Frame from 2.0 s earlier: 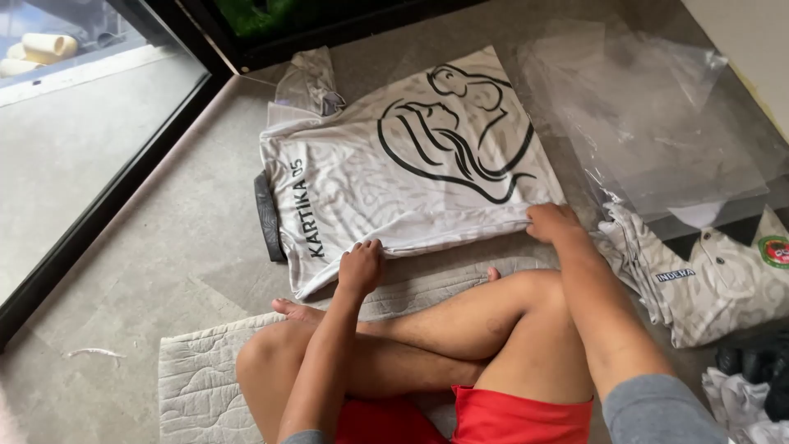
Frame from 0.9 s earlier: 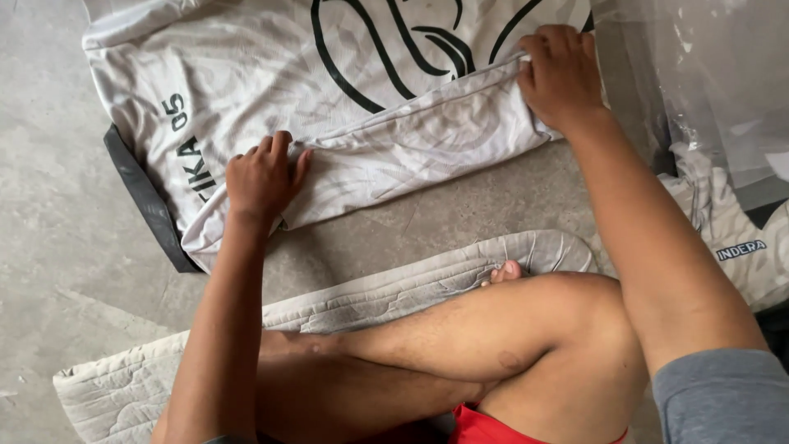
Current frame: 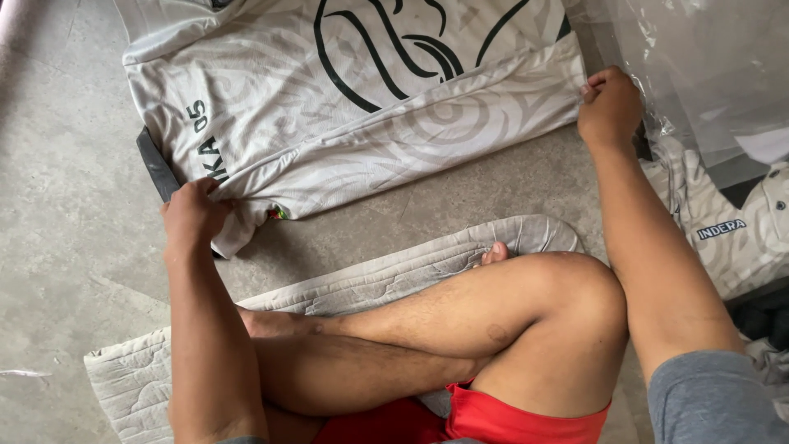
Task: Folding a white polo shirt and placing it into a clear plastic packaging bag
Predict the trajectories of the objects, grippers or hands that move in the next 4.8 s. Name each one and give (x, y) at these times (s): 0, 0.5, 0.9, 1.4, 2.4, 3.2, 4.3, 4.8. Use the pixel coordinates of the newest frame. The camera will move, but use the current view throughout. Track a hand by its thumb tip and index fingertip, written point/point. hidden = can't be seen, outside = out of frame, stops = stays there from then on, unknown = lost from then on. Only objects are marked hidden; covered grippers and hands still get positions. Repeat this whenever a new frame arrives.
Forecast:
white printed polo shirt with dark collar: (360, 99) (360, 99) (364, 106) (375, 92) (372, 99) (366, 93) (358, 78) (358, 78)
left hand: (230, 205)/(219, 189) (372, 182)/(388, 149) (373, 198)/(360, 153) (231, 263)/(223, 270) (223, 260)/(215, 258) (318, 219)/(315, 205) (367, 318)/(338, 303) (396, 378)/(363, 365)
right hand: (593, 94)/(591, 89) (447, 129)/(440, 86) (497, 137)/(495, 89) (387, 210)/(365, 194) (386, 218)/(377, 196) (395, 205)/(386, 190) (398, 295)/(413, 272) (415, 341)/(444, 318)

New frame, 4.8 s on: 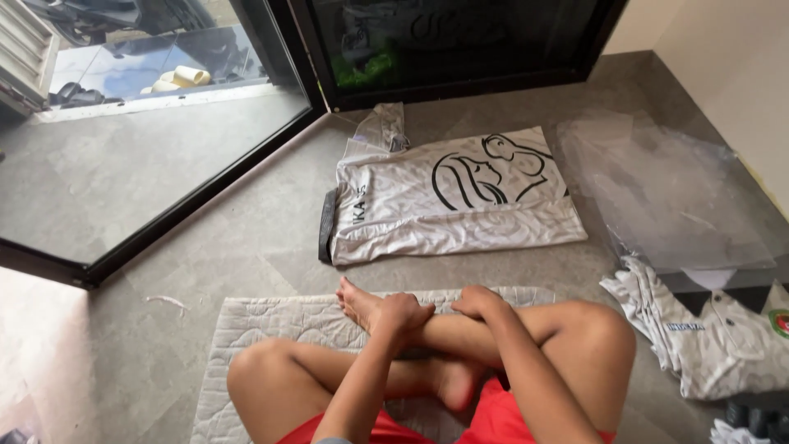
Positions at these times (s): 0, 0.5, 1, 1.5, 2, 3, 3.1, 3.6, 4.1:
white printed polo shirt with dark collar: (454, 197) (454, 197) (454, 197) (446, 185) (440, 178) (443, 182) (446, 179) (449, 179) (441, 186)
left hand: (434, 304)/(409, 312) (451, 260)/(445, 251) (437, 251)/(431, 248) (442, 251)/(436, 249) (451, 225)/(457, 217) (456, 237)/(454, 233) (457, 237)/(454, 231) (459, 240)/(458, 233) (423, 226)/(402, 211)
right hand: (448, 306)/(470, 309) (507, 238)/(512, 241) (512, 210)/(517, 222) (502, 210)/(503, 210) (500, 230)/(499, 218) (500, 228)/(503, 228) (503, 227)/(505, 228) (481, 233)/(486, 226) (486, 229)/(504, 204)

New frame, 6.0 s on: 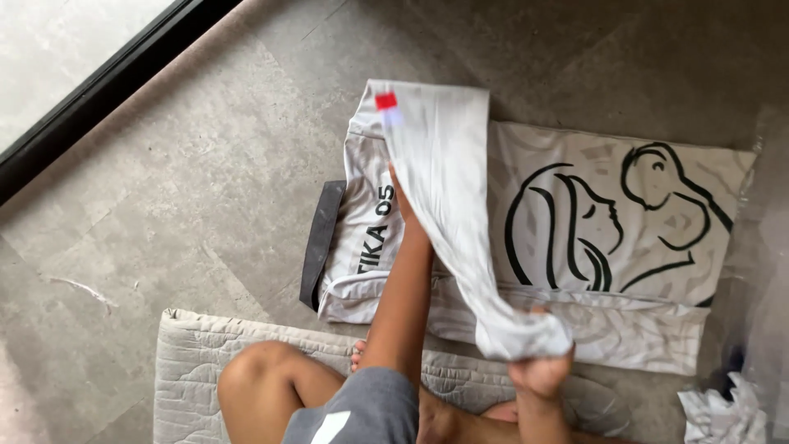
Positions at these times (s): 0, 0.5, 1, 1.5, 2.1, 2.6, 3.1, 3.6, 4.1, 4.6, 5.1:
white printed polo shirt with dark collar: (518, 241) (495, 231) (531, 234) (522, 240) (545, 276) (547, 292) (552, 314) (549, 314) (552, 299) (561, 307) (581, 285)
left hand: (397, 169)/(419, 146) (417, 166)/(432, 151) (412, 187)/(414, 171) (443, 340)/(439, 339) (467, 355)/(453, 355) (488, 414)/(467, 363) (450, 417)/(463, 411) outside/(489, 443) outside/(487, 401) (486, 417)/(505, 406) (534, 376)/(516, 368)
right hand: (554, 341)/(532, 336) (539, 380)/(519, 379) (532, 332)/(513, 320) (478, 368)/(468, 353) (490, 377)/(482, 363) (486, 389)/(478, 378) (474, 410)/(475, 376) (507, 393)/(503, 373) (500, 409)/(500, 380) (513, 398)/(518, 388) (538, 374)/(534, 360)

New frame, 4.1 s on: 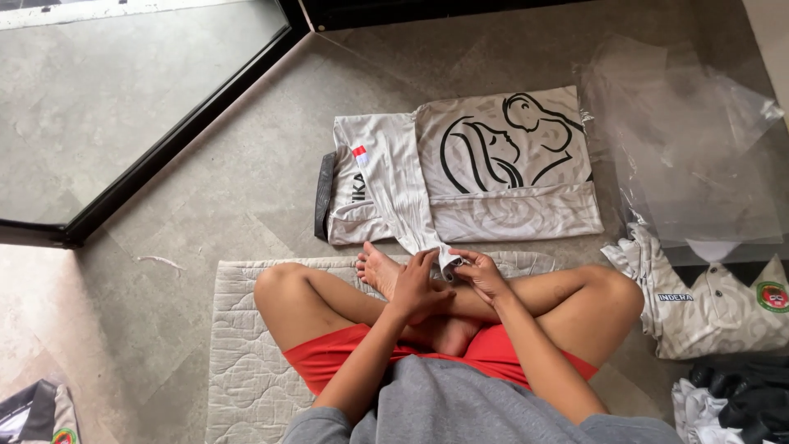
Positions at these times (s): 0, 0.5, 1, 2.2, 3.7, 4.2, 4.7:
white printed polo shirt with dark collar: (459, 173) (460, 163) (469, 146) (442, 167) (456, 180) (470, 182) (451, 192)
left hand: (450, 292)/(440, 254) (433, 243)/(443, 232) (454, 206)/(447, 215) (398, 135)/(389, 136) (389, 180)/(391, 166) (420, 203)/(408, 179) (412, 217)/(399, 193)
right hand: (455, 271)/(451, 252) (457, 249)/(457, 238) (460, 213)/(457, 207) (531, 126)/(532, 129) (540, 155)/(546, 148) (533, 202)/(536, 181) (518, 224)/(524, 199)

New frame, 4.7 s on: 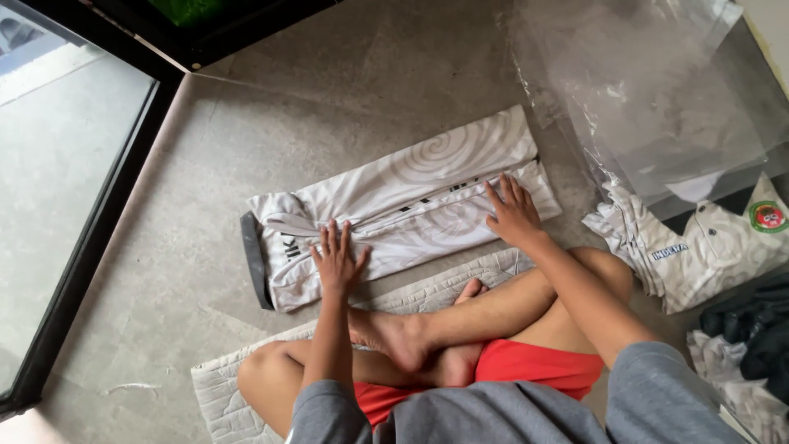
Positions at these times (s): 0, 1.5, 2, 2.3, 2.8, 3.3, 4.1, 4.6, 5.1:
white printed polo shirt with dark collar: (401, 210) (357, 225) (357, 225) (357, 225) (363, 223) (370, 219) (371, 222) (368, 219) (347, 231)
left hand: (368, 247)/(345, 222) (414, 213)/(402, 190) (416, 214)/(402, 192) (417, 215)/(403, 193) (472, 198)/(456, 174) (477, 198)/(460, 175) (483, 190)/(461, 172) (476, 180)/(458, 165) (433, 193)/(424, 184)
right hand: (488, 216)/(487, 184) (472, 200)/(472, 171) (454, 212)/(452, 182) (462, 209)/(466, 177) (491, 196)/(504, 178) (489, 194)/(494, 184) (488, 185)/(493, 187) (490, 189)/(473, 172) (474, 206)/(459, 194)

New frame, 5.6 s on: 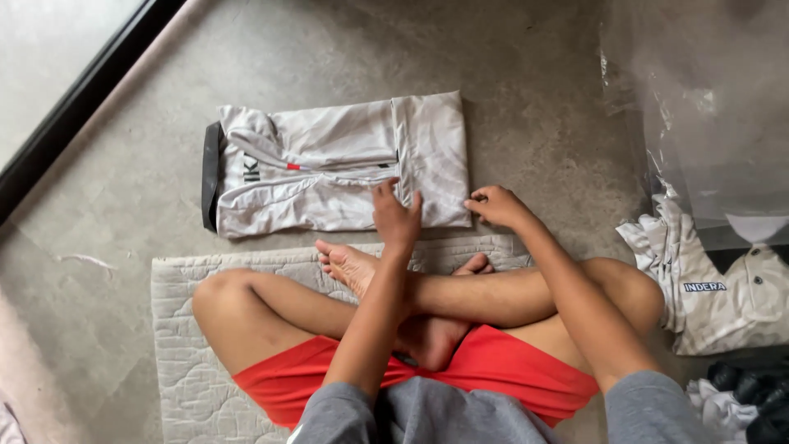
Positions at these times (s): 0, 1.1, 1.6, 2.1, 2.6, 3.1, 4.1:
white printed polo shirt with dark collar: (341, 166) (353, 163) (353, 153) (353, 145) (360, 159) (391, 162) (381, 162)
left hand: (417, 196)/(396, 180) (437, 204)/(425, 196) (433, 197)/(426, 206) (430, 186)/(418, 194) (461, 151)/(433, 132) (497, 148)/(462, 140) (309, 176)/(331, 160)
right hand: (470, 205)/(475, 199) (487, 170)/(494, 154) (436, 87)/(433, 79) (460, 81)/(466, 60) (477, 160)/(490, 155) (503, 159)/(508, 157) (352, 178)/(366, 163)

